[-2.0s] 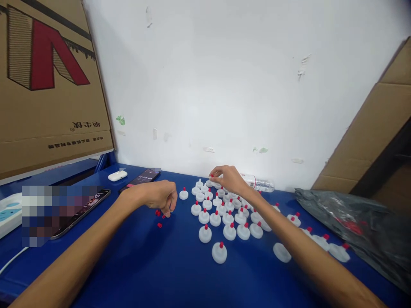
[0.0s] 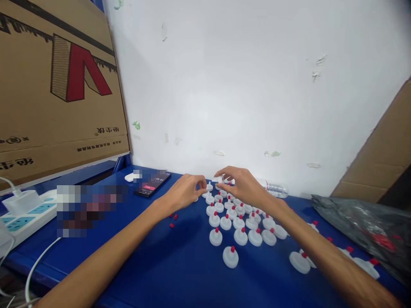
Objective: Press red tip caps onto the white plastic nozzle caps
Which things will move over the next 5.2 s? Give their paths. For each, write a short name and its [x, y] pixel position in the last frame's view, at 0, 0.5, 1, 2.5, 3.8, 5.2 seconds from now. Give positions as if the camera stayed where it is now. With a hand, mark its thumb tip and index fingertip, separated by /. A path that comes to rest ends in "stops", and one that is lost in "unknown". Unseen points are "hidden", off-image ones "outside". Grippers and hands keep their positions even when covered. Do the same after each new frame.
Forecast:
white nozzle cap: [219, 180] [217, 177] [212, 178] [205, 204] stops
left hand: [207, 191]/[206, 191] [213, 178]/[212, 179] [212, 176]/[207, 189] [198, 185]/[197, 188] [206, 184]/[209, 181] [187, 190]/[187, 193]
right hand: [217, 184]/[214, 177] [215, 181]/[212, 173] [209, 180]/[208, 174] [216, 188]/[210, 174] [218, 184]/[208, 176] [206, 189]/[208, 196]

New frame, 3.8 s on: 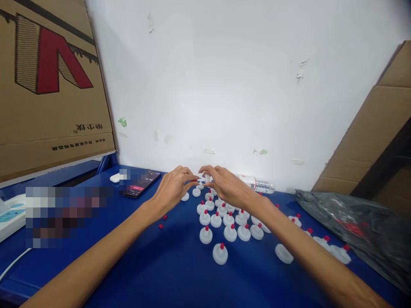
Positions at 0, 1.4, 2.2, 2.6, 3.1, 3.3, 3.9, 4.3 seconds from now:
white nozzle cap: hidden hidden [225, 177] [217, 184] [214, 187] [210, 186] [196, 174] [185, 181]
left hand: [197, 183]/[200, 180] [177, 190]/[177, 193] [200, 181]/[199, 179] [213, 187]/[212, 186] [207, 184]/[210, 181] [206, 186]/[210, 179] [196, 172]/[196, 172] [194, 178]/[193, 178]
right hand: [208, 183]/[198, 175] [196, 188]/[198, 195] [224, 176]/[215, 166] [212, 190]/[207, 175] [208, 187]/[207, 182] [208, 188]/[205, 182] [197, 175]/[205, 186] [198, 180]/[202, 181]

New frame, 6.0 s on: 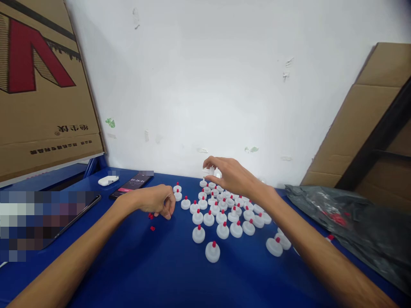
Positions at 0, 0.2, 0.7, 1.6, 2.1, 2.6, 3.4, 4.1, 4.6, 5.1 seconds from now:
white nozzle cap: [209, 172] [206, 173] [201, 176] [188, 186] [190, 191] stops
white nozzle cap: hidden hidden hidden hidden [229, 180] [225, 200] [211, 227] [216, 224] [221, 226] [184, 172]
left hand: [169, 218]/[168, 218] [186, 193]/[185, 195] [197, 180]/[198, 180] [185, 184]/[189, 188] [170, 198]/[170, 203] [166, 220]/[174, 223] [193, 226]/[195, 225] [208, 228]/[211, 229] [216, 222]/[210, 248] [189, 171]/[186, 166]
right hand: [206, 178]/[204, 169] [206, 182]/[202, 171] [199, 184]/[196, 172] [229, 173]/[232, 178] [231, 177]/[227, 177] [227, 201]/[223, 191] [208, 241]/[212, 228] [211, 244]/[218, 230] [213, 246]/[225, 234] [231, 192]/[224, 197]

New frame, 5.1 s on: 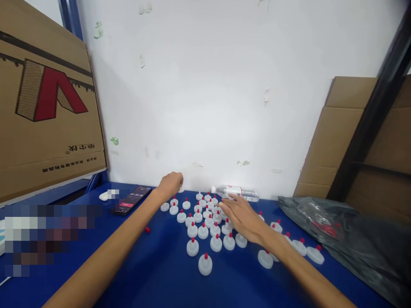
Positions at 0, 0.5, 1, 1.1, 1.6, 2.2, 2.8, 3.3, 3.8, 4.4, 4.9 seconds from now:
white nozzle cap: [180, 186] [182, 198] stops
white nozzle cap: hidden hidden [210, 217] [208, 221] [197, 225] [188, 201] hidden hidden [192, 198] stops
white nozzle cap: hidden hidden hidden hidden hidden hidden hidden [212, 202] [208, 217] [207, 219] [206, 219]
left hand: [185, 185]/[183, 180] [167, 207]/[167, 206] [158, 224]/[159, 225] [167, 216]/[166, 219] [194, 225]/[193, 226] [191, 199]/[194, 201] [204, 194]/[203, 188] [209, 199]/[210, 202] [183, 220]/[186, 209] [180, 216]/[180, 219] [200, 218]/[202, 221]
right hand: [222, 204]/[218, 209] [219, 202]/[218, 203] [212, 222]/[205, 214] [207, 228]/[203, 215] [201, 236]/[200, 225] [208, 223]/[209, 208] [229, 206]/[222, 203] [217, 212]/[215, 197] [208, 225]/[207, 212] stops

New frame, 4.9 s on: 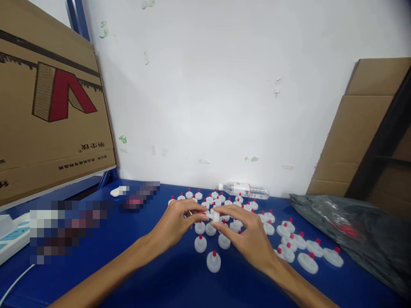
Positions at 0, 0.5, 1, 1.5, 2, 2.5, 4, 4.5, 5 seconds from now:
white nozzle cap: [214, 216] [212, 222] [175, 231] hidden hidden hidden hidden hidden hidden
white nozzle cap with red tip: [214, 262] [214, 262] [214, 262] [218, 252] [226, 241] stops
white nozzle cap with red tip: [200, 244] [200, 244] [200, 244] [201, 243] [202, 233] [201, 233] hidden hidden hidden
white nozzle cap: hidden hidden hidden hidden hidden hidden [270, 265] [279, 260] [277, 258]
left hand: [208, 215]/[209, 218] [209, 219]/[203, 234] [176, 225]/[165, 231] [210, 255]/[208, 215] [215, 234]/[214, 207] [206, 210]/[207, 197] [217, 248]/[211, 265] [220, 263]/[221, 261] [229, 275]/[226, 258]
right hand: [215, 223]/[212, 210] [211, 227]/[208, 214] [304, 201]/[290, 204] [263, 223]/[262, 210] [266, 201]/[253, 199] [273, 197]/[265, 200] [264, 272]/[258, 255] [280, 259]/[270, 232] [243, 271]/[235, 251]

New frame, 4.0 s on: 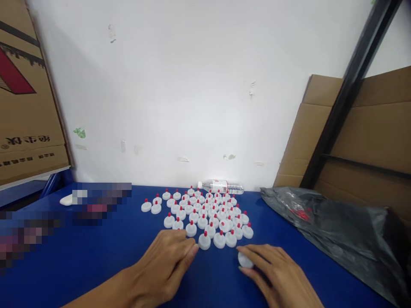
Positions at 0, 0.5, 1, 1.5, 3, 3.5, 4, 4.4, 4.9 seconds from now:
white nozzle cap: [245, 259] [253, 253] stops
white nozzle cap: hidden hidden [219, 268] [226, 257] [261, 236] stops
white nozzle cap: hidden hidden hidden hidden [213, 281] [255, 243] [247, 237] stops
left hand: [194, 253]/[189, 273] [198, 268]/[199, 265] [207, 279]/[205, 262] [194, 253]/[187, 274] [207, 281]/[203, 271] [166, 244]/[164, 260] [168, 289]/[178, 292] [189, 254]/[197, 252] [183, 249]/[187, 247]
right hand: [240, 267]/[235, 252] [254, 251]/[246, 227] [221, 273]/[214, 253] [243, 262]/[233, 257] unknown

